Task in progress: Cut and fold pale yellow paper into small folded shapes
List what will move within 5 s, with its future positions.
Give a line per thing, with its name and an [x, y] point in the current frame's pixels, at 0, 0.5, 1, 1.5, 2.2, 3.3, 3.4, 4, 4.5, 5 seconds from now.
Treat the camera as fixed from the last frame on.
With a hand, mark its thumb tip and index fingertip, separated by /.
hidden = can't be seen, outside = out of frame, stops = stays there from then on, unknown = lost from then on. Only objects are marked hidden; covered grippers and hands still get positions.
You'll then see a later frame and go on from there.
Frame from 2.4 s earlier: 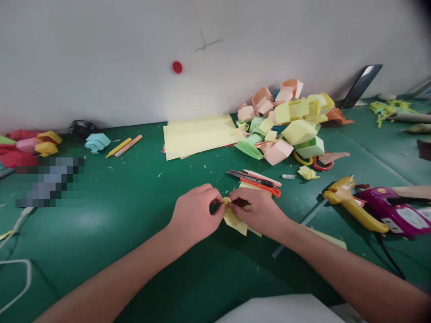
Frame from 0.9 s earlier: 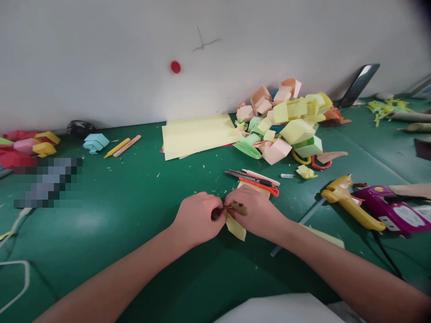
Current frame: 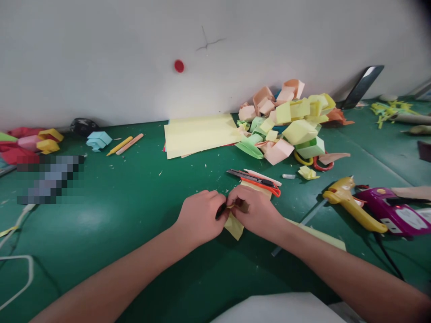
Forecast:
small folded pale yellow paper piece: [233, 223] [229, 223] [228, 220] [227, 222] [227, 226] [227, 232] [226, 234] [232, 232] stops
left hand: [223, 209]/[222, 210] [222, 205]/[224, 205] [224, 201]/[225, 201] [224, 202]/[225, 205] [224, 205]/[229, 208] [215, 212]/[213, 220] [216, 214]/[215, 222] [217, 216]/[218, 220] stops
right hand: [237, 208]/[231, 207] [231, 207]/[228, 201] [230, 200]/[227, 190] [228, 201]/[227, 199] [225, 211]/[219, 197] [229, 219]/[227, 213] [230, 217]/[230, 214] [235, 216]/[231, 218] [239, 218]/[229, 218] [234, 218]/[231, 217]

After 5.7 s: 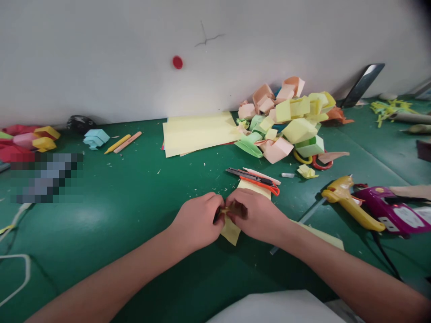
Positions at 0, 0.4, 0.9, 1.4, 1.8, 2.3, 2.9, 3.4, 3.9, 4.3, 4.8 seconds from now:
small folded pale yellow paper piece: [230, 229] [230, 230] [225, 224] [223, 228] [230, 229] [226, 230] [245, 228] [243, 205] [229, 205] [228, 206] [225, 219]
left hand: [218, 214]/[219, 214] [219, 212]/[219, 216] [222, 204]/[222, 210] [225, 204]/[224, 213] [224, 208]/[233, 204] [223, 205]/[230, 208] [223, 216]/[240, 206] [222, 206]/[229, 194] [217, 208]/[228, 191] [217, 203]/[226, 196] [216, 204]/[220, 207]
right hand: [234, 214]/[230, 211] [233, 211]/[231, 216] [229, 205]/[228, 202] [227, 209]/[222, 197] [228, 210]/[222, 196] [227, 213]/[219, 199] [234, 209]/[222, 200] [247, 186]/[228, 191] [231, 212]/[225, 195] [230, 214]/[225, 196] [223, 228]/[217, 202]

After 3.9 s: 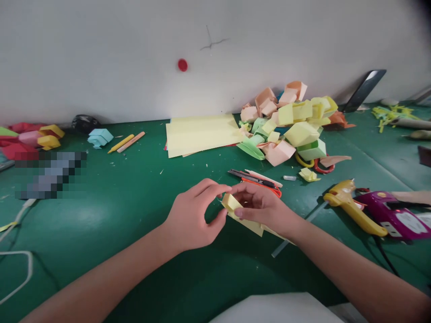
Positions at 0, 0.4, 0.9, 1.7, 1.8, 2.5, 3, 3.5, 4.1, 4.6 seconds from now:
small folded pale yellow paper piece: [232, 205] [231, 207] [228, 220] [235, 205] [239, 204] [235, 190] [229, 190] [226, 194] [227, 203] [228, 203]
left hand: [220, 208]/[231, 192] [220, 204]/[229, 196] [219, 205]/[223, 208] [217, 203]/[231, 185] [216, 203]/[232, 187] [219, 199]/[221, 191] [227, 204]/[216, 201] [231, 211]/[218, 209] [221, 195]/[217, 199] [223, 195]/[219, 197]
right hand: [234, 213]/[228, 196] [233, 215]/[228, 197] [226, 229]/[220, 203] [235, 201]/[227, 187] [238, 199]/[227, 188] [249, 191]/[235, 180] [231, 203]/[234, 176] [231, 198]/[232, 197] [236, 200]/[229, 202] [236, 201]/[230, 204]

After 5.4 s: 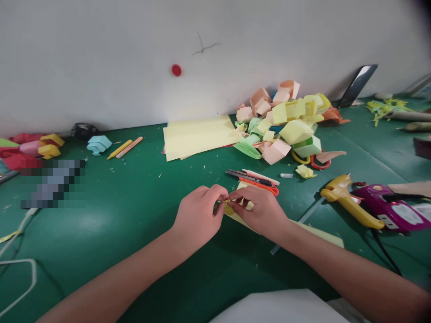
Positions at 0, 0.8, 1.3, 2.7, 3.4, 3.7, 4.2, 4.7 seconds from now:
small folded pale yellow paper piece: [228, 205] [230, 204] [228, 200] [228, 210] [231, 211] stops
left hand: [218, 203]/[225, 200] [228, 204]/[223, 194] [223, 203]/[219, 208] [219, 209]/[218, 213] [221, 208]/[218, 213] [221, 208]/[221, 213] [226, 208]/[226, 209] [226, 210]/[224, 211]
right hand: [232, 202]/[229, 202] [236, 198]/[234, 199] [236, 199]/[234, 199] [231, 207]/[224, 202] [232, 207]/[229, 209] [233, 208]/[234, 212] [234, 207]/[237, 210] [238, 211]/[229, 204]

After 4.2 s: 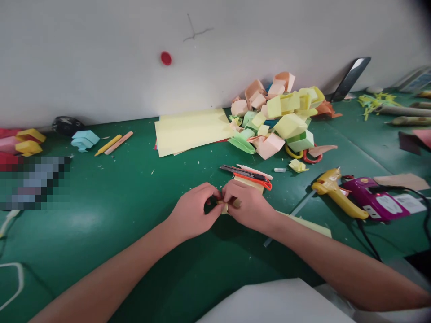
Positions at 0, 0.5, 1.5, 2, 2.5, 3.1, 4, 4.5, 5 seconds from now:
left hand: [220, 204]/[220, 205] [220, 206]/[218, 207] [216, 201]/[220, 203] [217, 205]/[225, 208] [219, 208]/[226, 204] [221, 207]/[221, 213] [216, 203]/[219, 207] [222, 214]/[224, 211] [222, 211]/[221, 211]
right hand: [228, 203]/[230, 206] [232, 207]/[223, 200] [223, 213]/[215, 194] [226, 227]/[212, 198] [226, 226]/[214, 199] [224, 222]/[212, 199] [225, 215]/[213, 191] [232, 213]/[217, 185] [228, 205]/[220, 187]

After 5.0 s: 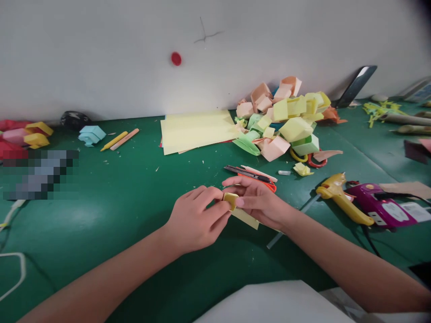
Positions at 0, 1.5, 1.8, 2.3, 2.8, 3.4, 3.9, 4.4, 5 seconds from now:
small folded pale yellow paper piece: [230, 201] [225, 194] [227, 194] [224, 196] [219, 186] [230, 194] [221, 202] [207, 206] [210, 206]
flat pale yellow paper rectangle: [246, 213] [246, 213] [246, 213] [246, 213] [246, 213] [246, 213] [246, 213] [246, 213] [247, 191]
left hand: [227, 209]/[226, 209] [221, 202]/[222, 195] [222, 203]/[222, 195] [221, 203]/[223, 198] [216, 188]/[215, 192] [225, 197]/[227, 199] [223, 207]/[234, 188] [225, 209]/[207, 211] [217, 192]/[219, 190]
right hand: [235, 203]/[226, 186] [229, 198]/[230, 188] [231, 196]/[230, 187] [226, 200]/[221, 193] [233, 191]/[230, 181] [227, 194]/[229, 194] [225, 197]/[230, 201] [246, 212]/[234, 186] [249, 190]/[240, 191]

